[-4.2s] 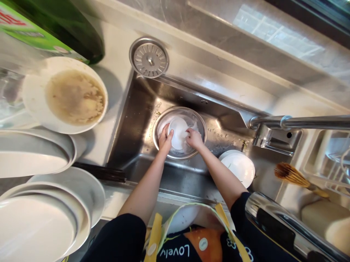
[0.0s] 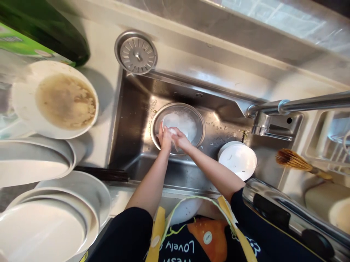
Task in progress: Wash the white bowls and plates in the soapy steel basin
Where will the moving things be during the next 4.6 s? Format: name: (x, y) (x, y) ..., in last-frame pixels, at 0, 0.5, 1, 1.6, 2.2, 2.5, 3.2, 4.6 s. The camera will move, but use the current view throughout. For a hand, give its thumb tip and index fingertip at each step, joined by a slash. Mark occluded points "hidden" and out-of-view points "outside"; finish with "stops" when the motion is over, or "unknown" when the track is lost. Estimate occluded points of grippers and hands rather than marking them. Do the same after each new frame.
small white bowl: (171, 131) (172, 127) (173, 129) (172, 130) (173, 136) (164, 137) (171, 137) (173, 131)
white soapy dishcloth: (173, 132) (176, 122) (182, 121) (171, 135) (189, 122) (180, 121) (176, 120) (183, 147)
left hand: (164, 126)/(162, 121) (163, 126)/(164, 121) (164, 125)/(165, 121) (160, 123)/(172, 123) (161, 130)/(169, 130) (166, 138)/(165, 135) (175, 139)/(173, 137) (171, 137)/(171, 135)
right hand: (171, 135)/(168, 129) (176, 128)/(173, 122) (181, 130)/(178, 122) (171, 141)/(169, 134) (188, 119)/(185, 125) (183, 127)/(180, 119) (174, 119)/(174, 118) (177, 131)/(175, 133)

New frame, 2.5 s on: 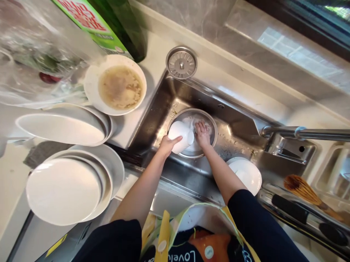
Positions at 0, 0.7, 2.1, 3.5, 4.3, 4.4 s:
small white bowl: (180, 136) (185, 138) (190, 133) (182, 134) (187, 140) (187, 141)
white soapy dishcloth: (196, 127) (193, 125) (193, 150) (184, 126) hidden hidden
left hand: (183, 137)/(181, 135) (189, 141)/(187, 138) (188, 137)/(187, 136) (187, 139)/(185, 140) (190, 139)/(188, 139) (190, 138)/(188, 139)
right hand: (197, 132)/(196, 125) (192, 123)/(191, 122) (191, 135)/(188, 136) (184, 126)/(184, 122) unknown

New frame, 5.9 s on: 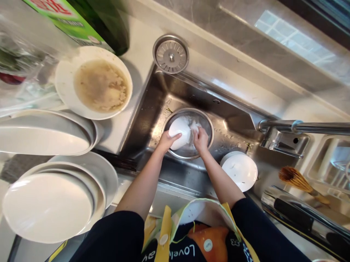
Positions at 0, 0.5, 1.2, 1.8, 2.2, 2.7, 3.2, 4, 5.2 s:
white soapy dishcloth: (195, 127) (192, 128) (187, 131) (196, 143) (196, 130) (195, 130) (192, 138) (196, 127) (180, 124)
left hand: (182, 134)/(180, 131) (183, 135)/(181, 137) (182, 135)/(181, 135) (179, 129)/(179, 127) (181, 135)/(182, 133) (177, 129)/(175, 128) (178, 131)/(176, 129) (176, 128)/(174, 127) (180, 132)/(179, 133)
right hand: (195, 131)/(194, 128) (193, 120)/(190, 122) (184, 120)/(181, 121) (191, 132)/(189, 135) (195, 122)/(192, 126) (195, 133)/(193, 128) (189, 137)/(187, 138) (197, 131)/(197, 126) (182, 123)/(179, 120)

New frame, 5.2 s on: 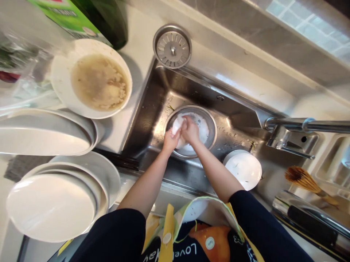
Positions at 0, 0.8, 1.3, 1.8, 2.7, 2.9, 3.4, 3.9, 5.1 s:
small white bowl: (179, 130) (186, 137) (189, 131) (181, 130) (178, 130) (182, 131) (183, 133) (186, 132) (181, 129)
white soapy dishcloth: (182, 122) (190, 138) (194, 146) (195, 128) (182, 122) (190, 122) (190, 122) (189, 147) (184, 133)

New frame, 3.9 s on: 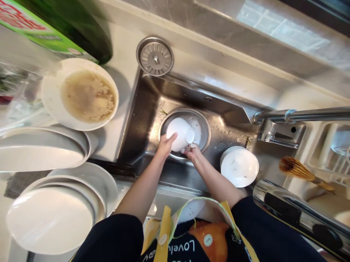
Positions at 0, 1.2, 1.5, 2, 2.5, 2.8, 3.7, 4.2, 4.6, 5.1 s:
small white bowl: (180, 135) (175, 133) (176, 134) (175, 135) (185, 140) (185, 137) (175, 136) (176, 137) (177, 136) (180, 135)
white soapy dishcloth: (186, 149) (177, 136) (185, 127) (173, 131) (202, 139) (199, 145) (185, 132) (193, 130) (197, 133) (189, 143)
left hand: (178, 136)/(178, 134) (180, 136)/(178, 135) (179, 135)/(178, 135) (181, 138)/(178, 139) (181, 135)/(181, 135) (181, 139)/(181, 138) (174, 131)/(172, 130) (173, 130)/(172, 131) (171, 129)/(170, 130) (170, 130)/(174, 129)
right hand: (188, 135)/(185, 137) (178, 139)/(176, 133) (186, 119)/(185, 120) (173, 127)/(169, 126) (199, 132)/(197, 133) (196, 132)/(193, 135) (184, 132)/(182, 130) (194, 132)/(193, 130) (195, 135)/(194, 131) (188, 141)/(187, 142)

